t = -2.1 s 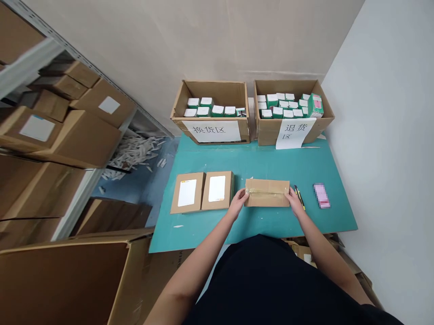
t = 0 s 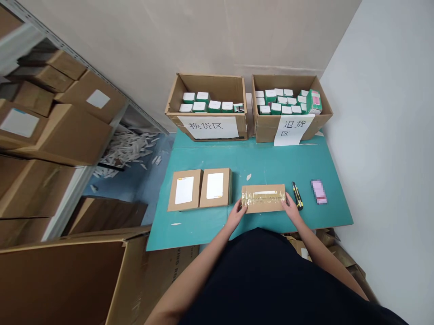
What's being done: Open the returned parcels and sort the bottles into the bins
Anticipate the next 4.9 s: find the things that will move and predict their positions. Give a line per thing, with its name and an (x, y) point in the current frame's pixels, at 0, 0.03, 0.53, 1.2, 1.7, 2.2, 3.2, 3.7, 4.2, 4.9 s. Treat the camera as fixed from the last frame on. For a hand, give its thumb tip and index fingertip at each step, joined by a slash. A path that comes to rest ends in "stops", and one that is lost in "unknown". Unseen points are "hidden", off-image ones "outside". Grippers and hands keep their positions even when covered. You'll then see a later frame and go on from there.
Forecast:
yellow and black utility knife: (297, 196) (297, 196) (298, 194) (299, 188) (262, 197) (259, 197) (264, 194) (287, 195) (298, 197) (303, 208)
left hand: (247, 204)/(244, 196) (247, 204)/(244, 196) (247, 207)/(243, 200) (248, 206)/(244, 202) (248, 206)/(246, 199) (248, 206)/(246, 201) (247, 203)/(246, 200) (247, 204)/(246, 201) (246, 204)/(247, 203) (267, 207)/(268, 193)
right hand: (281, 200)/(283, 191) (281, 200)/(283, 191) (296, 200)/(296, 195) (296, 194)/(298, 190) (273, 202)/(262, 197) (271, 200)/(257, 199) (276, 198)/(263, 197) (299, 198)/(284, 197) (315, 200)/(296, 198) (320, 217)/(302, 209)

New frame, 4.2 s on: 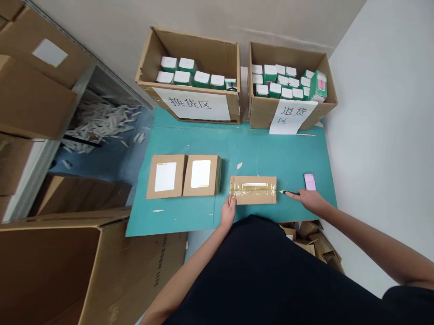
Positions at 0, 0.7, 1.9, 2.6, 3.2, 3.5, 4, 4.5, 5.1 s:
yellow and black utility knife: (290, 193) (291, 205) (292, 201) (290, 201) (291, 205) (288, 199) (288, 201) (288, 205) (288, 211)
left hand: (234, 196)/(236, 194) (256, 201)/(259, 186) (257, 191)/(259, 181) stops
right hand: (306, 197)/(287, 193) (308, 213)/(291, 204) (293, 206)/(291, 197) (291, 208)/(289, 197) (293, 211)/(290, 201) (290, 205)/(289, 196) (289, 207)/(288, 197) (290, 212)/(288, 201) (288, 218)/(286, 207)

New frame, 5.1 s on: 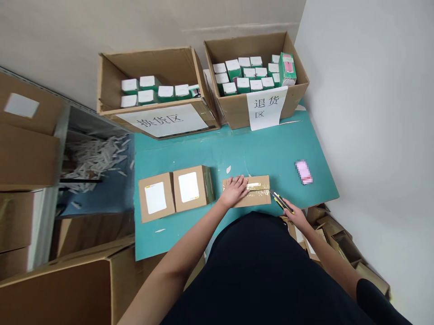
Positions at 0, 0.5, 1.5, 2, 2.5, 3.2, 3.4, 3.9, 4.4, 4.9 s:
yellow and black utility knife: (283, 203) (282, 207) (258, 169) (270, 183) (262, 159) (274, 182) (276, 185) (280, 186) (280, 190) (281, 198)
left hand: (247, 190)/(248, 181) (248, 190)/(248, 181) (227, 207)/(224, 204) (247, 195)/(235, 178) (237, 205)/(230, 188) (244, 198)/(241, 178) (246, 200)/(244, 179) (248, 200)/(245, 182) stops
right hand: (283, 210)/(282, 199) (284, 215)/(283, 205) (261, 174)/(260, 170) (270, 185)/(270, 181) (263, 161)/(263, 160) (275, 190)/(276, 180) (277, 192)/(276, 181) (281, 193)/(278, 182) (283, 196)/(279, 186) (282, 202)/(280, 191)

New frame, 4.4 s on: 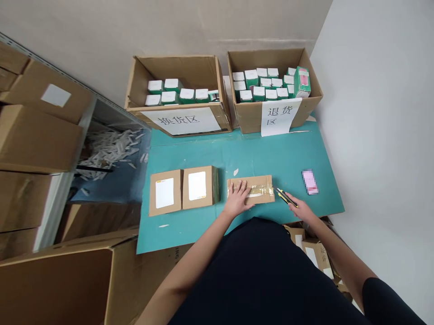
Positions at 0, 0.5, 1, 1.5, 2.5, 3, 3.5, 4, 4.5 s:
yellow and black utility knife: (286, 198) (287, 207) (288, 198) (285, 197) (286, 183) stops
left hand: (253, 205)/(251, 188) (253, 204)/(251, 190) (253, 205)/(252, 189) (253, 205)/(252, 189) (252, 204)/(252, 187) (243, 204)/(246, 194) (244, 203)/(246, 193) (244, 203)/(247, 192) (247, 204)/(249, 192)
right hand: (288, 205)/(285, 193) (287, 210)/(285, 199) (290, 204)/(289, 193) (287, 203)/(285, 192) (285, 190)/(287, 185) (287, 186)/(290, 182) (295, 183)/(301, 179) (296, 182)/(300, 177) (258, 188)/(253, 179)

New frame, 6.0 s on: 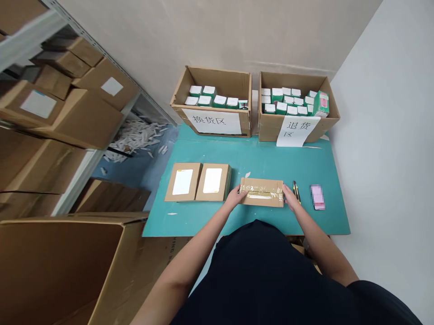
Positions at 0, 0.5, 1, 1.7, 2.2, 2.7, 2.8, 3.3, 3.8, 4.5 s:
yellow and black utility knife: (296, 191) (296, 191) (296, 191) (296, 191) (296, 191) (296, 191) (296, 191) (296, 190) (261, 190) (260, 191)
left hand: (248, 190)/(246, 185) (246, 190)/(245, 184) (249, 193)/(245, 184) (249, 200)/(243, 185) (250, 204)/(249, 190) (249, 204)/(250, 192) (249, 203)/(250, 191) (248, 207)/(258, 198) (253, 213)/(261, 202) (254, 211)/(261, 200)
right hand: (282, 185)/(279, 183) (283, 185)/(279, 184) (284, 184)/(284, 180) (279, 198)/(284, 187) (281, 201)/(279, 188) (281, 201)/(279, 191) (287, 197)/(287, 188) (294, 192)/(296, 190) (271, 194)/(260, 190) (274, 192)/(259, 191)

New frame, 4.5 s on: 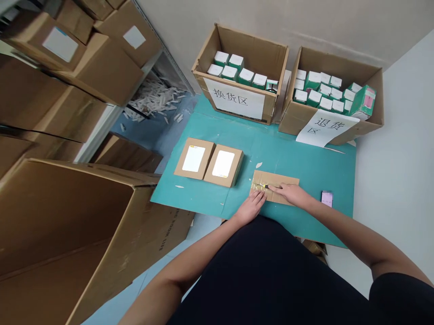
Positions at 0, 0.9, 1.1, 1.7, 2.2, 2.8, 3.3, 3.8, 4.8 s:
yellow and black utility knife: (271, 188) (283, 190) (293, 192) (309, 198) (319, 205) (307, 200) (307, 201) (308, 207) (307, 221)
left hand: (259, 206)/(268, 196) (258, 206)/(267, 197) (258, 205)/(267, 196) (257, 204)/(267, 196) (258, 202)/(266, 196) (267, 195)/(273, 179) (269, 188)/(270, 175) stops
right hand: (285, 192)/(268, 187) (296, 195)/(280, 191) (305, 197)/(289, 192) (327, 206)/(306, 196) (327, 214)/(314, 202) (306, 206)/(307, 196) (307, 208)/(306, 196) (307, 212)/(306, 201) (306, 225)/(305, 214)

